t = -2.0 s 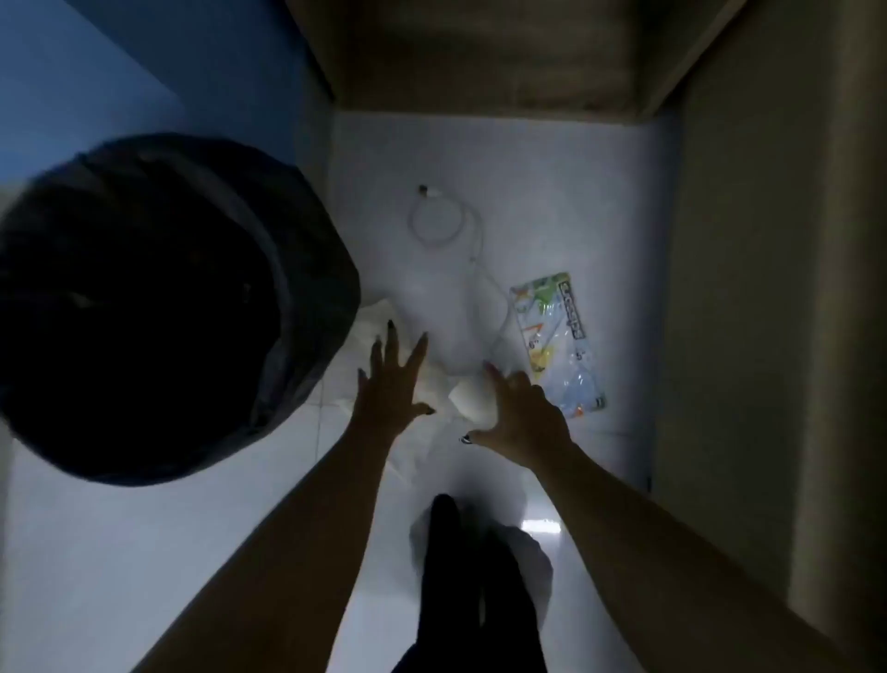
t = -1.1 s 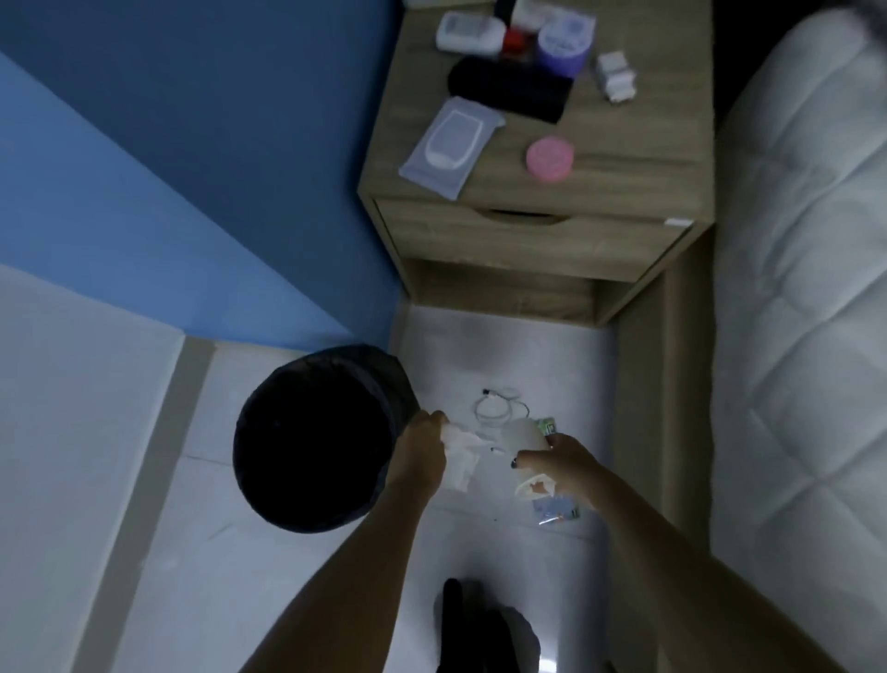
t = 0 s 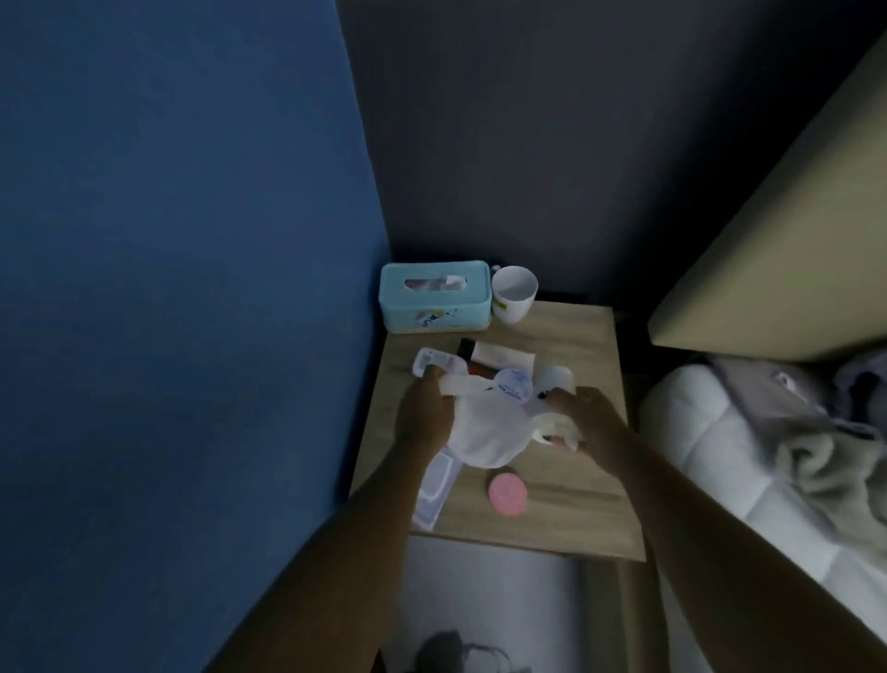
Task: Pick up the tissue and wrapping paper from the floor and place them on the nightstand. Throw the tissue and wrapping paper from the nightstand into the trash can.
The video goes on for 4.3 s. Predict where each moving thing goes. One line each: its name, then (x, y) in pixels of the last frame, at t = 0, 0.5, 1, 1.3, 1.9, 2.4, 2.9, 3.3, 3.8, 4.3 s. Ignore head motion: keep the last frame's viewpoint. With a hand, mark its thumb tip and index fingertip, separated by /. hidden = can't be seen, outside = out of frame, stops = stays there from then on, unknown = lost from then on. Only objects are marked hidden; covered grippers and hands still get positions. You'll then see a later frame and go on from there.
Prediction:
white tissue: (485, 423) (465, 412) (449, 395) (442, 390) stops
white paper cup: (554, 402) (547, 382) (545, 376) (556, 357) stops
white charging cable: (485, 656) (485, 656) (485, 656) (485, 656) (485, 656) (485, 656) (480, 651) outside (559, 513) (481, 350)
colorful scissors wrapper: outside outside outside outside outside outside outside outside (623, 576) (616, 432)
left hand: (448, 390)/(444, 374) (445, 380)/(428, 362) (437, 379)/(406, 353) (449, 438)/(427, 403) outside/(476, 632) outside/(492, 664) outside/(484, 660) outside (542, 544)/(550, 515) (463, 306)/(468, 290)
right hand: (536, 397)/(553, 400) (526, 363)/(563, 357) (533, 361)/(583, 350) (568, 423)/(605, 412) outside/(585, 670) outside outside outside (684, 603)/(703, 612) (653, 404)/(665, 408)

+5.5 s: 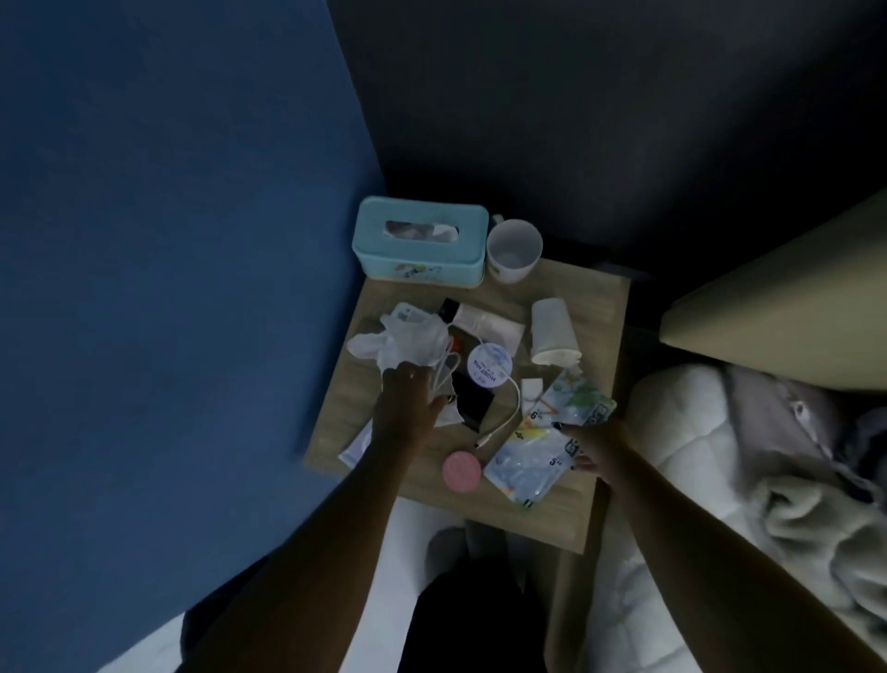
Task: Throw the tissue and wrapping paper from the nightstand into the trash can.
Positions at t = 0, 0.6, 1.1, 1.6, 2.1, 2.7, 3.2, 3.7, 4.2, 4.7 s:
white tissue: (409, 343) (409, 343) (409, 343) (409, 343) (409, 343) (409, 343) (415, 359) (349, 373) outside (252, 670)
white paper cup: (553, 332) (553, 332) (553, 332) (553, 332) (553, 332) (553, 332) (546, 327) (489, 315) (343, 608) (256, 631)
white charging cable: (455, 377) (474, 380) stops
colorful scissors wrapper: (549, 438) (559, 459) stops
left hand: (447, 396)/(427, 376) (403, 388)/(403, 407) (395, 380)/(393, 408) (426, 464)/(429, 461) (472, 530)/(437, 508) (435, 380)/(388, 356) (396, 378)/(385, 354) (319, 417)/(312, 391) outside outside
right hand: (552, 429)/(582, 433) (558, 384)/(564, 399) (496, 345)/(505, 360) (497, 402)/(500, 404) (552, 452)/(556, 442) (526, 363)/(540, 315) (528, 347)/(544, 308) (464, 347)/(475, 299) (352, 652)/(337, 604) outside/(244, 629)

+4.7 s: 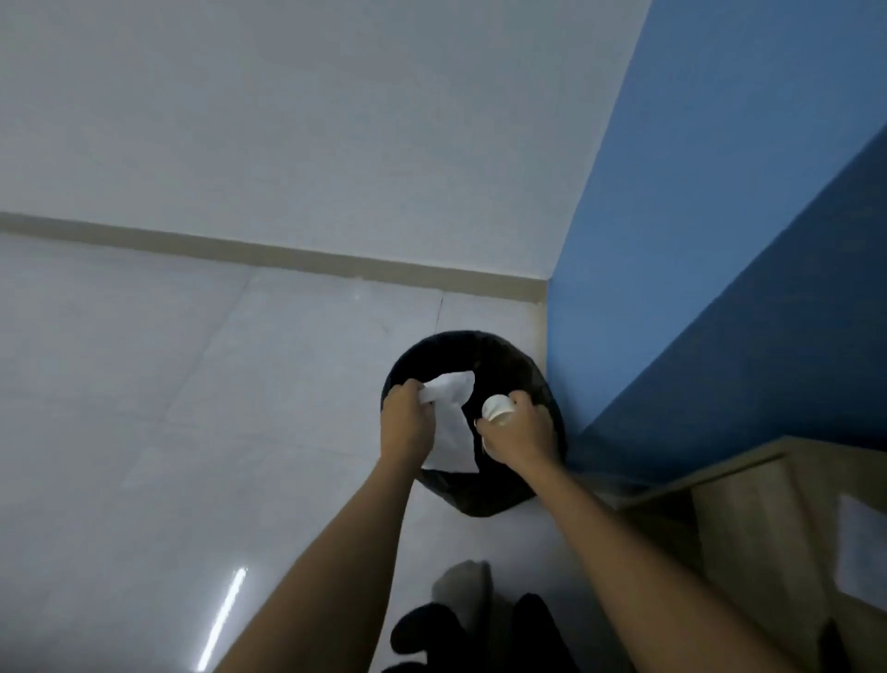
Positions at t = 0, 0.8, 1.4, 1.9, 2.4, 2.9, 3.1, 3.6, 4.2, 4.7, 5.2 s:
white tissue: (449, 416) (448, 434) stops
white paper cup: (498, 413) (483, 453) (483, 453) (483, 453) (483, 453) (483, 453) (483, 453) (483, 453) hidden hidden hidden
colorful scissors wrapper: outside outside outside outside outside outside outside (715, 592) (494, 436) (457, 447) (461, 454)
left hand: (421, 398)/(421, 394) (448, 416)/(436, 399) (867, 600)/(834, 554) outside outside outside outside (544, 450)/(546, 441) (402, 386)/(389, 368) (387, 400)/(393, 385) (395, 400)/(376, 380)
right hand: (476, 420)/(507, 401) (488, 437)/(513, 415) outside outside outside outside outside (753, 634)/(756, 627) (493, 430)/(498, 433) (462, 429)/(480, 424) (483, 436)/(492, 427)

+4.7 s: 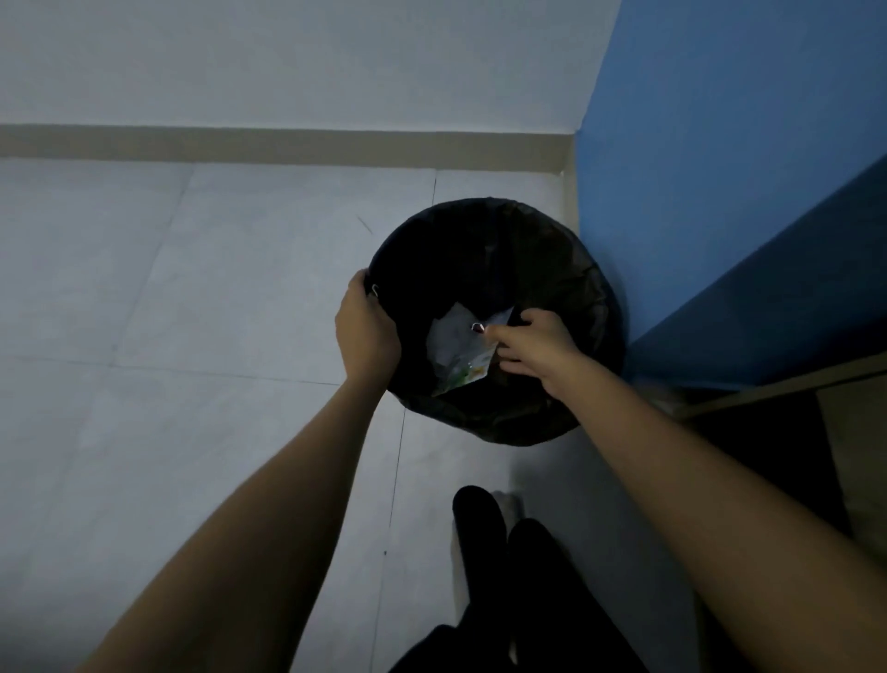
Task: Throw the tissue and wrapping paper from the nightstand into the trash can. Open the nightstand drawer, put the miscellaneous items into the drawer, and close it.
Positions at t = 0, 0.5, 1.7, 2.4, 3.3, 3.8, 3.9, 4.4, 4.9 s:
colorful scissors wrapper: (471, 354) (478, 363) (492, 357) stops
pack of wet wipes: outside outside outside outside outside outside outside outside (753, 466)
left hand: (363, 298)/(371, 276) (372, 295)/(342, 268) outside outside outside/(805, 486) (869, 479)/(743, 386) (814, 462)/(741, 410) (826, 453)/(753, 393) (819, 456)/(750, 396)
right hand: (477, 328)/(502, 319) (512, 334)/(524, 320) outside outside outside unknown

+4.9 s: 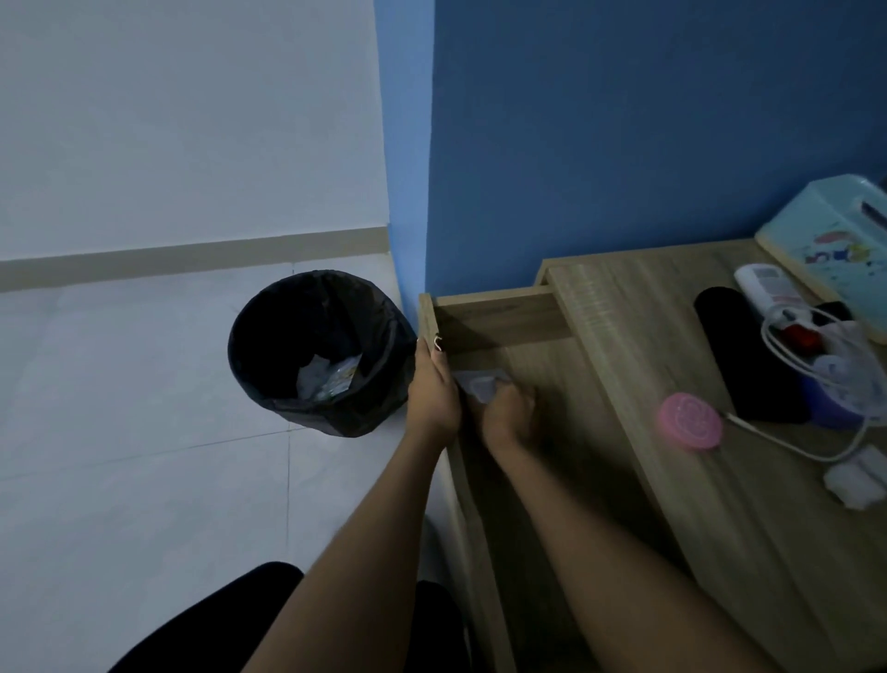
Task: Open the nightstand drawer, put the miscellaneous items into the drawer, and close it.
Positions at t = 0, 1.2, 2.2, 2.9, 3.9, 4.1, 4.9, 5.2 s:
round pink tin: (689, 422) hidden (480, 460) hidden (472, 454) stops
black glasses case: (748, 355) (748, 355) (748, 355) (748, 355) (739, 328) (735, 332) (671, 322) (659, 327)
right hand: (474, 396)/(490, 386) (617, 347)/(637, 310) (475, 470)/(478, 432) (465, 475)/(456, 433) (714, 346)/(737, 314) (719, 356)/(778, 309) (676, 340)/(717, 288) (659, 345)/(697, 298)

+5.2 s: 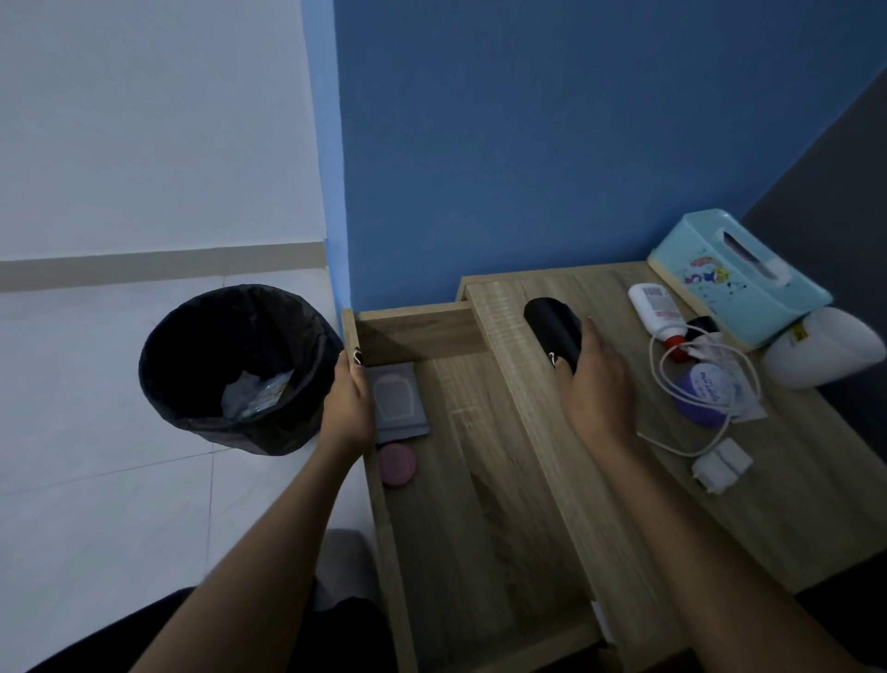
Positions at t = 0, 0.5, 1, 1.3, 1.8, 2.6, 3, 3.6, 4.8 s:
black glasses case: (560, 339) (512, 330) (453, 386) (447, 389) (435, 384) (456, 406) stops
purple jar with white lid: (708, 393) (708, 393) (708, 393) (708, 393) (708, 393) (708, 393) (713, 373) (690, 371) (460, 409)
right hand: (560, 355)/(590, 313) (506, 352)/(538, 310) (443, 404)/(465, 362) (438, 413)/(463, 373) (423, 391)/(447, 359) (692, 386)/(731, 380) (681, 386)/(760, 353) (701, 357)/(704, 350) (441, 432)/(476, 382)

